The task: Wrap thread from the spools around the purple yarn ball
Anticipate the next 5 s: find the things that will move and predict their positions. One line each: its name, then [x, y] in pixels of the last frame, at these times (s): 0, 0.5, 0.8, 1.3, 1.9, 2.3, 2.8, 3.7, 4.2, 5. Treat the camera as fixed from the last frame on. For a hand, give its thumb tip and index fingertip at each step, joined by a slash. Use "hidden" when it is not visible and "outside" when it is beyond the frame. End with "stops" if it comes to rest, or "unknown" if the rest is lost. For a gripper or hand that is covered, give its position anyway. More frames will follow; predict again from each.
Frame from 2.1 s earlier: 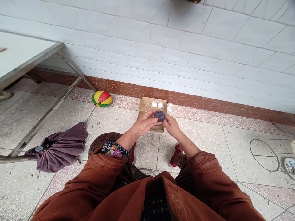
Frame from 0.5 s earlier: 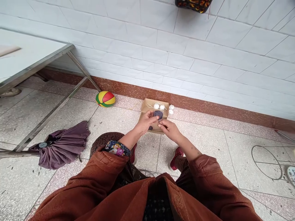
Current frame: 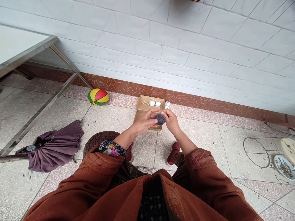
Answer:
purple yarn ball: [159, 119] [154, 116] [159, 118] [152, 116] [155, 115] [155, 116] [156, 117] [159, 117] [155, 117] [155, 116]
right hand: [159, 112]/[160, 116] [159, 116]/[159, 119] [158, 114]/[159, 117] [156, 122]/[157, 125] [154, 120]/[156, 123] [160, 116]/[159, 118] [155, 111]/[157, 114] [158, 112]/[159, 116] [158, 111]/[159, 114] [160, 117]/[160, 118]

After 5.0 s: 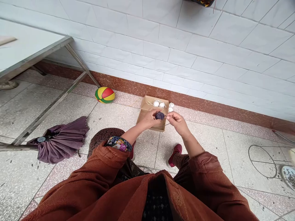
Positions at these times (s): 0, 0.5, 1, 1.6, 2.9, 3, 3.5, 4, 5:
purple yarn ball: [159, 116] [161, 114] [161, 118] [159, 113] [163, 117] [164, 118] [159, 111] [166, 120] [163, 118]
left hand: [161, 121]/[162, 111] [162, 118]/[163, 109] [162, 123]/[164, 112] [161, 117]/[161, 110] [164, 119]/[166, 110] [164, 119]/[166, 108] [159, 114]/[161, 107] [167, 125]/[168, 111] [164, 123]/[164, 109]
right hand: [165, 117]/[165, 118] [159, 120]/[161, 123] [166, 110]/[166, 113] [161, 118]/[162, 121] [165, 110]/[166, 112] [165, 110]/[166, 112] [160, 115]/[161, 118] [167, 111]/[168, 115] [170, 112]/[168, 116]

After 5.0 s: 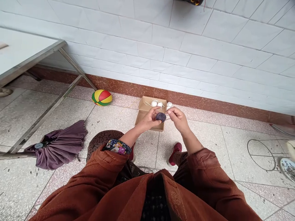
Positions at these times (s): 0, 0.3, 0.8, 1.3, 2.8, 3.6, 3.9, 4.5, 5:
purple yarn ball: [160, 117] [162, 116] [157, 115] [156, 112] [162, 117] [160, 119] [164, 121] [157, 114] [162, 122]
left hand: [162, 122]/[161, 108] [162, 121]/[165, 111] [159, 120]/[160, 111] [158, 116]/[158, 109] [163, 121]/[164, 113] [161, 120]/[161, 115] [162, 122]/[165, 112] [156, 115]/[158, 109] [163, 126]/[163, 119]
right hand: [167, 112]/[165, 115] [162, 114]/[163, 118] [160, 118]/[160, 121] [157, 121]/[158, 125] [165, 109]/[165, 113] [162, 117]/[162, 119] [164, 113]/[165, 117] [160, 119]/[159, 122] [164, 117]/[163, 119]

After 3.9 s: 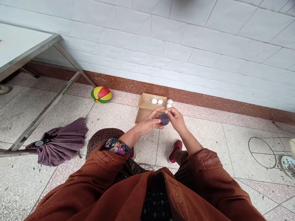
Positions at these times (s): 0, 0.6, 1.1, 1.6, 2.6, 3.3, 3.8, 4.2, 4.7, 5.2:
purple yarn ball: [164, 119] [156, 112] [162, 120] [158, 113] [155, 113] [155, 112] [155, 111] [156, 115] [153, 110] [160, 117]
left hand: [162, 121]/[165, 110] [156, 113]/[157, 107] [163, 124]/[162, 117] [157, 116]/[158, 110] [157, 116]/[157, 110] [155, 115]/[155, 111] [156, 114]/[156, 109] [156, 118]/[158, 110] [155, 113]/[155, 108] [160, 121]/[163, 110]
right hand: [164, 111]/[165, 115] [160, 117]/[159, 120] [163, 115]/[163, 117] [158, 120]/[158, 123] [158, 121]/[158, 123] [159, 120]/[159, 122] [156, 120]/[156, 123] [161, 115]/[160, 118] [154, 122]/[155, 125] [160, 113]/[161, 116]

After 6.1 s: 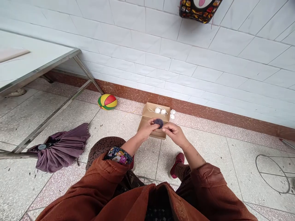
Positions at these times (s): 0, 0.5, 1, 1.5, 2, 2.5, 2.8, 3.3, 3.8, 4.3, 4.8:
purple yarn ball: [158, 123] [160, 123] [157, 122] [161, 127] [156, 122] [165, 132] [160, 124] [165, 135] [158, 121] [163, 130] [155, 121]
left hand: [161, 126]/[160, 121] [160, 125]/[162, 120] [161, 125]/[156, 119] [163, 130]/[163, 124] [160, 125]/[158, 119] [165, 136]/[168, 121] [161, 128]/[161, 121] [165, 140]/[167, 118] [159, 124]/[158, 119] [164, 133]/[164, 123] [160, 124]/[156, 118]
right hand: [161, 129]/[161, 131] [162, 126]/[162, 128] [160, 126]/[159, 129] [163, 122]/[162, 125] [160, 129]/[161, 132] [160, 123]/[162, 125] [162, 125]/[164, 128] [164, 123]/[165, 126] [159, 129]/[161, 131] [162, 121]/[165, 125] [159, 131]/[160, 133]

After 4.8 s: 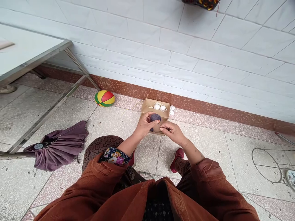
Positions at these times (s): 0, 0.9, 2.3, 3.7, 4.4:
purple yarn ball: [155, 118] [157, 119] [157, 120] [159, 120] [164, 125]
left hand: [160, 121]/[156, 115] [159, 121]/[155, 115] [158, 122]/[156, 115] [157, 120]/[159, 113] [163, 124]/[165, 120]
right hand: [159, 128]/[160, 130] [158, 127]/[159, 130] [159, 125]/[159, 127] [159, 121]/[161, 124] [163, 115]/[164, 119]

